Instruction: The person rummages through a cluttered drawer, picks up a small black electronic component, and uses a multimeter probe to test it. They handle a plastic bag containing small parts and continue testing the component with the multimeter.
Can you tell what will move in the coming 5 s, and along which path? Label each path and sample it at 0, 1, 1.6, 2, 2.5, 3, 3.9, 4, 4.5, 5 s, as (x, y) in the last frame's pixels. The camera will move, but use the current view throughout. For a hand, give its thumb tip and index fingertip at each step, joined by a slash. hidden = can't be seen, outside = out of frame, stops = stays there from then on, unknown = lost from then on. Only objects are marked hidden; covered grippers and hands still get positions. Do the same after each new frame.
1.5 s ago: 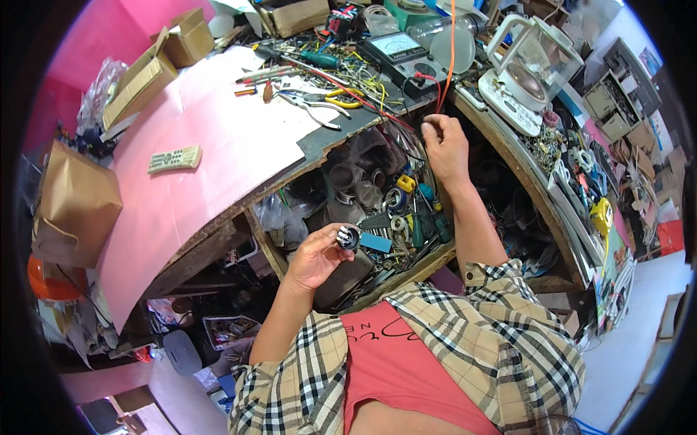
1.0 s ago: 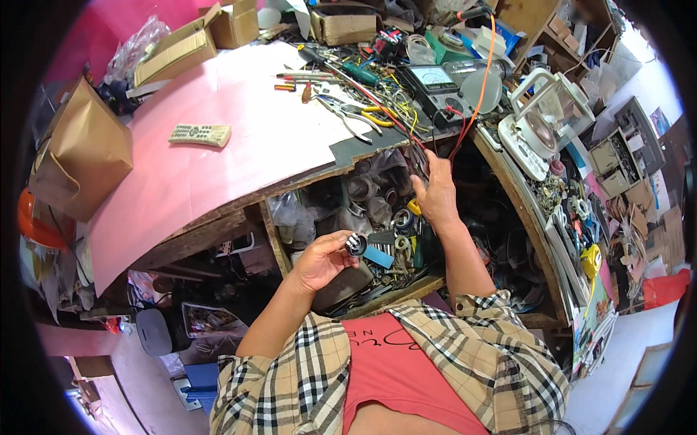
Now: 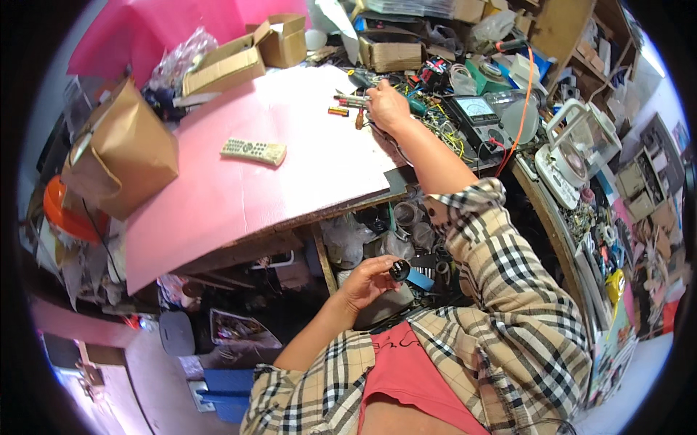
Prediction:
small round black connector: (400, 270) (382, 225) (319, 146) (294, 133) (252, 125) (252, 136) (267, 143) (268, 143) (267, 147) (276, 148)
pair of red and black multimeter probes: (360, 101) (369, 113) (341, 150) (325, 132) (317, 111) (311, 132) (324, 136) (325, 133) (321, 137) (333, 147)
left hand: (389, 263)/(402, 263) (367, 218)/(383, 213) (299, 148)/(314, 137) (273, 142)/(288, 130) (234, 126)/(246, 116) (238, 137)/(249, 125) (251, 146)/(261, 132) (253, 147)/(262, 132) (250, 150)/(262, 136) (258, 151)/(268, 137)
right hand: (370, 101)/(370, 100) (380, 114)/(382, 113) (345, 150)/(345, 142) (328, 128)/(301, 131) (320, 102)/(310, 100) (305, 122)/(293, 126) (309, 122)/(299, 127) (317, 119)/(302, 126) (307, 128)/(296, 131) (314, 135)/(305, 136)

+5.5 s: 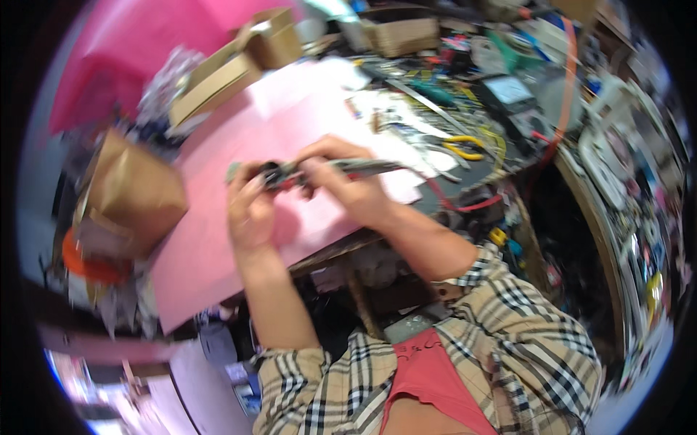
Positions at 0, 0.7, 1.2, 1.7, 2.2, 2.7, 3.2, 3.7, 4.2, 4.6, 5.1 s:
small round black connector: (271, 175) (270, 173) (261, 163) (254, 164) (255, 164) (255, 164) (256, 164) (255, 164) (259, 161) (265, 165) (265, 166)
pair of red and black multimeter probes: (340, 169) (320, 170) (324, 163) (327, 158) (328, 157) (333, 151) (330, 153) (331, 152) (332, 151) (332, 155) (329, 160)
left hand: (255, 183)/(261, 166) (253, 181)/(260, 164) (254, 176)/(249, 159) (264, 175)/(245, 170) (268, 175)/(248, 177) (268, 178)/(248, 177) (267, 175)/(248, 176) (268, 177)/(247, 177) (264, 173)/(249, 159) (274, 171)/(256, 153) (279, 171)/(257, 149)
right hand: (304, 167)/(298, 169) (298, 166)/(287, 166) (306, 156)/(295, 157) (313, 143)/(299, 151) (310, 147)/(302, 152) (318, 137)/(305, 145) (314, 143)/(302, 145) unknown

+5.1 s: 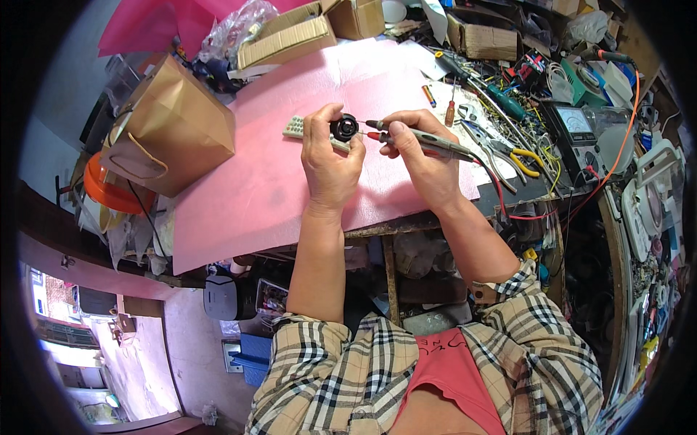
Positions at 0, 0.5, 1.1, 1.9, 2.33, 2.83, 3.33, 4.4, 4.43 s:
small round black connector: (344, 127) (343, 125) (346, 127) (351, 129) (355, 126) (331, 122) (326, 129) (337, 134) (337, 134)
pair of red and black multimeter probes: (418, 138) (416, 137) (413, 140) (412, 143) (415, 143) (430, 136) (409, 148) stops
left hand: (355, 136)/(341, 108) (352, 136)/(335, 106) (357, 137)/(340, 107) (365, 136)/(349, 113) (361, 134)/(349, 113) (315, 124)/(322, 114) (304, 127)/(326, 120) (316, 126)/(334, 121) (316, 126)/(334, 121)
right hand: (395, 126)/(389, 123) (392, 133)/(387, 120) (390, 136)/(384, 122) (388, 136)/(383, 123) (392, 135)/(388, 123) (408, 125)/(399, 113) (388, 139)/(374, 130) (382, 138)/(369, 133) (382, 139)/(370, 133)

